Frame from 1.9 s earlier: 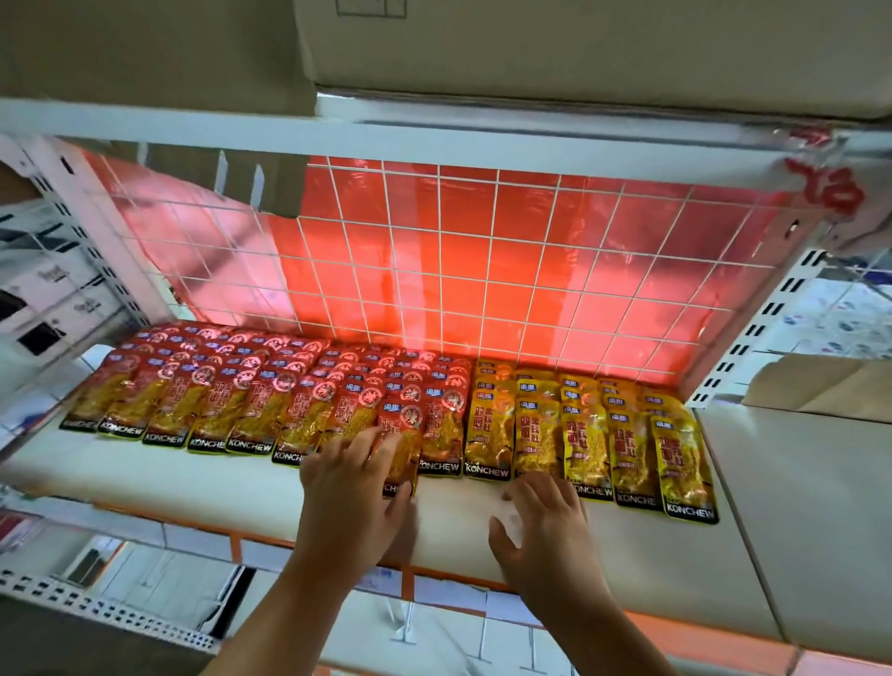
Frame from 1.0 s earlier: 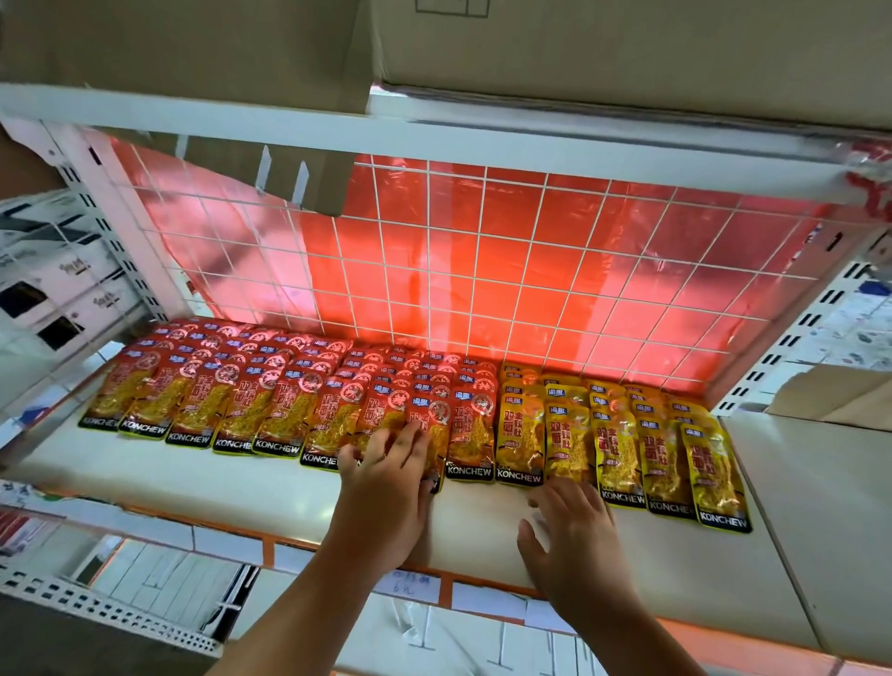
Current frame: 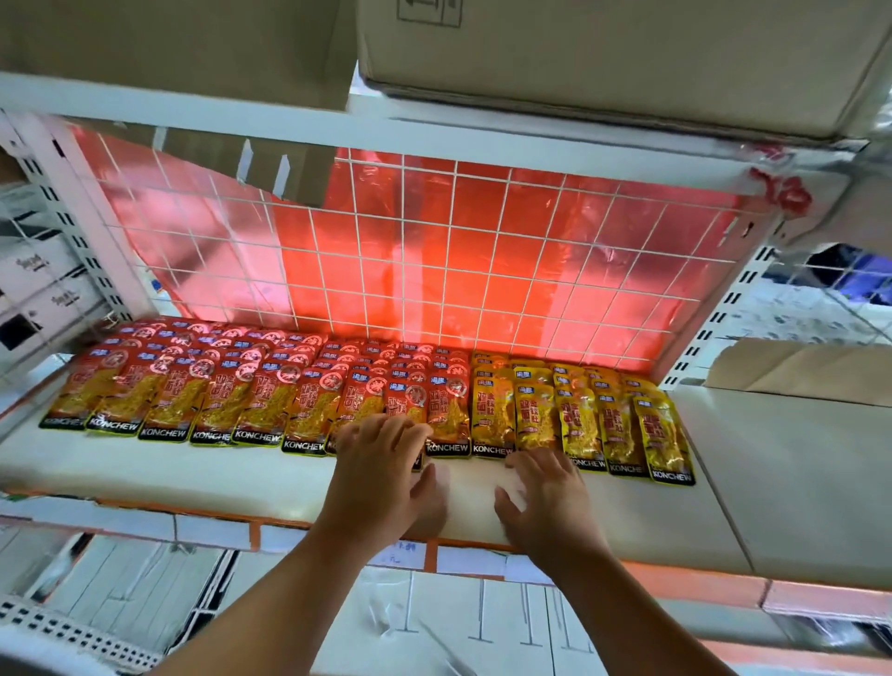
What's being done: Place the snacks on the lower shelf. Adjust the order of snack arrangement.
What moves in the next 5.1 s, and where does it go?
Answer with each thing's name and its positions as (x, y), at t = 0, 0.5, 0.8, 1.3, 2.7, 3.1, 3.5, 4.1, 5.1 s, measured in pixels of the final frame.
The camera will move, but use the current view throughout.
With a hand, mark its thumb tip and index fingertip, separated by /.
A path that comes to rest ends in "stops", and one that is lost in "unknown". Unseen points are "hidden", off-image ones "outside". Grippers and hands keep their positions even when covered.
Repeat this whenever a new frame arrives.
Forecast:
red and yellow snack packet: hidden hidden hidden hidden outside outside outside outside (340, 400)
red and yellow snack packet: hidden hidden hidden hidden outside outside outside outside (477, 375)
left hand: (432, 468)/(426, 439) outside outside outside outside outside outside outside (361, 432)/(343, 427)
right hand: (500, 490)/(509, 470) outside outside outside outside outside outside outside (473, 397)/(484, 392)

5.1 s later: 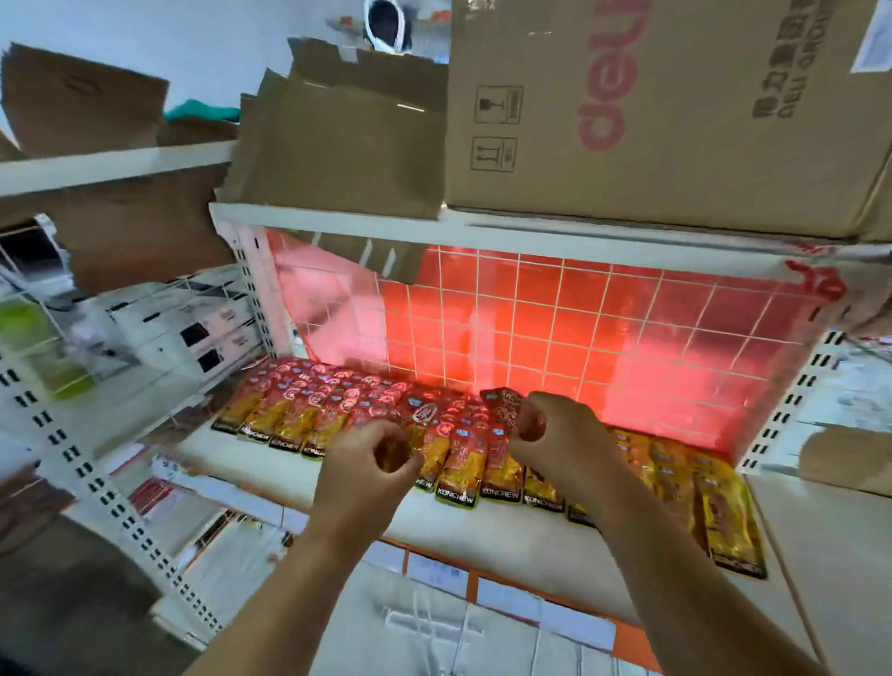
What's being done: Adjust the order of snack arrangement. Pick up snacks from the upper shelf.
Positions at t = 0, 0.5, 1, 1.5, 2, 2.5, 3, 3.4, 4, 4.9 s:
red and yellow snack packet: (408, 429) (422, 449) (416, 451) (408, 454) (413, 456) (375, 433) (239, 393) (220, 387) (219, 385) (191, 391)
red and yellow snack packet: (513, 421) (496, 457) (497, 466) (501, 466) (498, 464) (484, 445) (476, 464) (476, 464) (476, 464) hidden
left hand: (421, 457)/(408, 450) (425, 482)/(416, 471) (425, 497)/(418, 473) (423, 502)/(416, 477) (422, 504)/(414, 480) (389, 474)/(382, 461) (255, 428)/(246, 420) (246, 423)/(231, 409) (249, 420)/(234, 406) (336, 383)/(336, 349)
right hand: (512, 441)/(521, 438) (491, 489)/(504, 479) (482, 486)/(501, 474) (486, 478)/(511, 466) (480, 472)/(510, 459) (470, 451)/(488, 446) (356, 422)/(369, 413) (346, 423)/(357, 416) (342, 429)/(352, 423) (352, 391)/(394, 349)

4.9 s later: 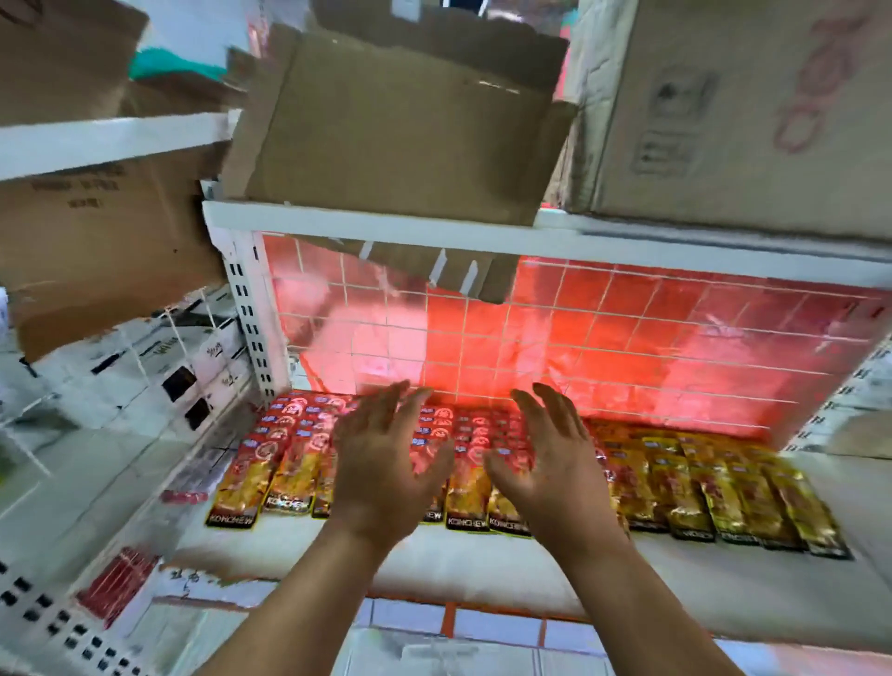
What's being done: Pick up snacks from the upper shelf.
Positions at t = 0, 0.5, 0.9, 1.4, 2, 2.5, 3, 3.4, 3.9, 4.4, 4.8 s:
left hand: (447, 438)/(425, 391) outside outside outside outside outside outside outside outside outside outside
right hand: (484, 449)/(511, 386) outside outside outside outside outside outside outside outside outside outside

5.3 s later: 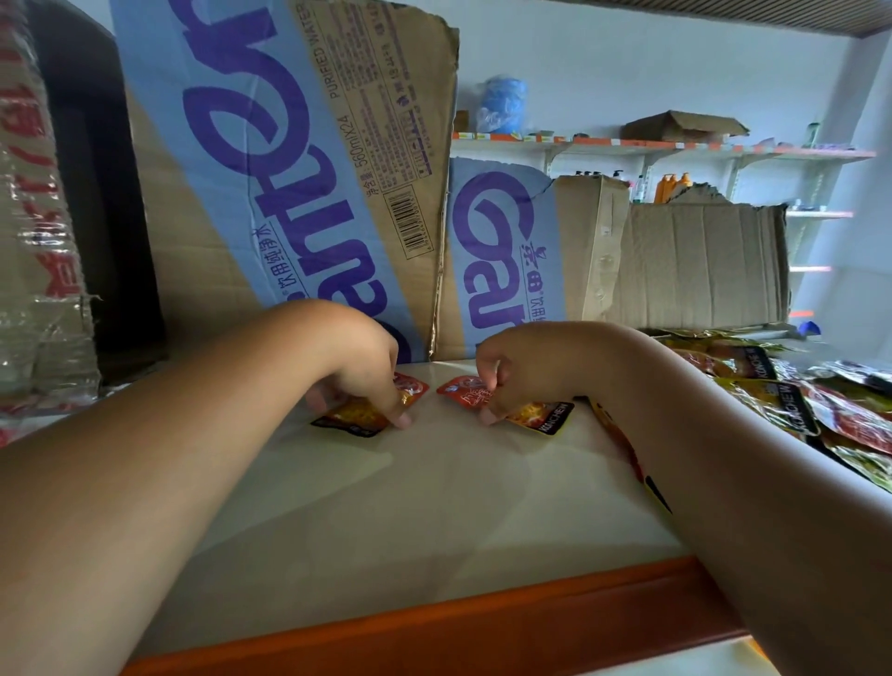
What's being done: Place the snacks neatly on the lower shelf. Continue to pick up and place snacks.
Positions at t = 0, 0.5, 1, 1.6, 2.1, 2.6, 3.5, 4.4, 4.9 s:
red and yellow snack packet: (369, 407) (350, 435) (96, 509) outside outside outside outside outside outside
red and yellow snack packet: (506, 403) (507, 419) (274, 485) outside outside outside outside outside outside
left hand: (402, 425)/(382, 387) (377, 466)/(384, 413) (97, 558)/(124, 489) outside outside outside outside outside outside
right hand: (473, 420)/(485, 390) (481, 435)/(482, 408) (227, 499)/(258, 462) outside outside outside outside outside outside

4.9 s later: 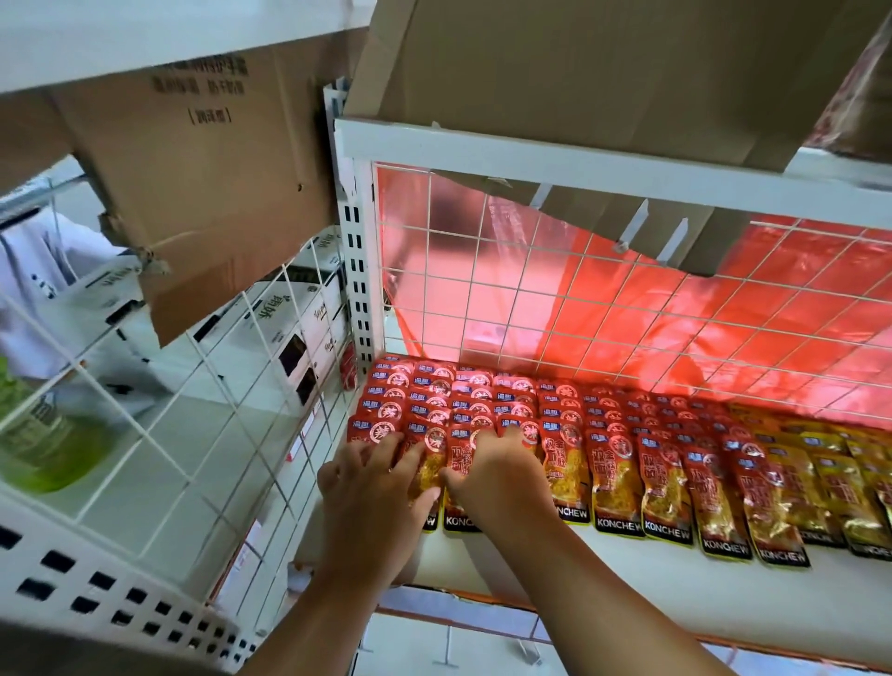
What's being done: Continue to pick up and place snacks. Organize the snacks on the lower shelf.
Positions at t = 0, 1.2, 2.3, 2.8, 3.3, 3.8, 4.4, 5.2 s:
left hand: (432, 499)/(410, 454) (453, 455)/(444, 417) outside unknown
right hand: (437, 465)/(477, 441) (487, 448)/(507, 434) outside unknown

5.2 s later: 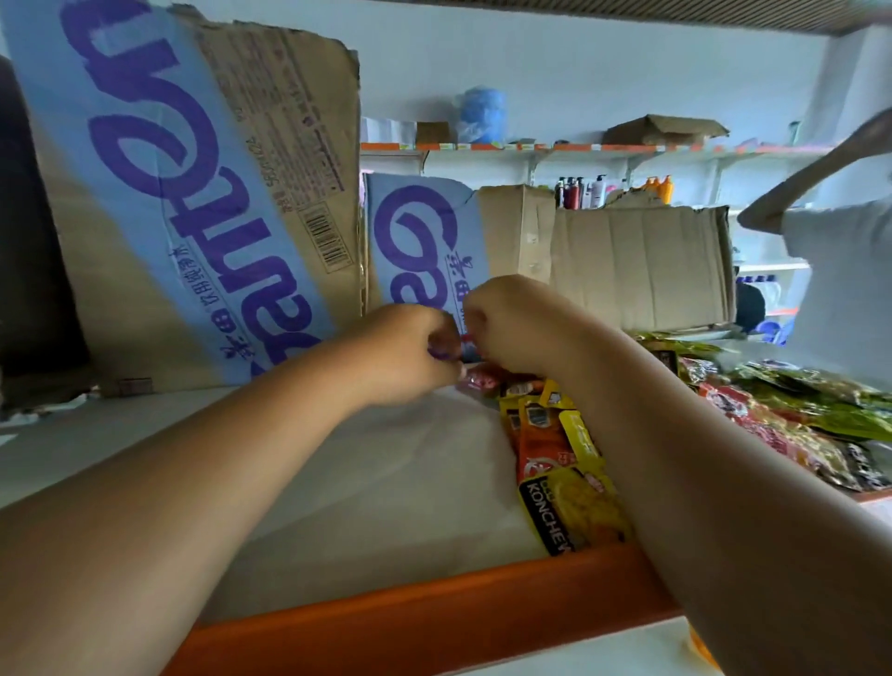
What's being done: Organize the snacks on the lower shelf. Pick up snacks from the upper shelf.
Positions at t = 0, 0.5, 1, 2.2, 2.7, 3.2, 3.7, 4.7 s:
red and yellow snack packet: (467, 346) (452, 323) (364, 415) (329, 424) (328, 427) (324, 431) (59, 541) outside
red and yellow snack packet: (488, 379) (488, 379) (464, 423) (438, 428) (435, 437) (442, 434) (251, 500) outside
left hand: (461, 366)/(457, 355) (459, 353)/(439, 314) (399, 424)/(372, 395) (365, 431)/(340, 400) (355, 442)/(340, 406) (353, 449)/(343, 405) (66, 568)/(79, 524) outside
right hand: (476, 325)/(478, 330) (476, 300)/(463, 308) (443, 377)/(427, 392) (417, 443)/(414, 421) (412, 472)/(409, 426) (448, 444)/(428, 442) (248, 525)/(262, 494) outside

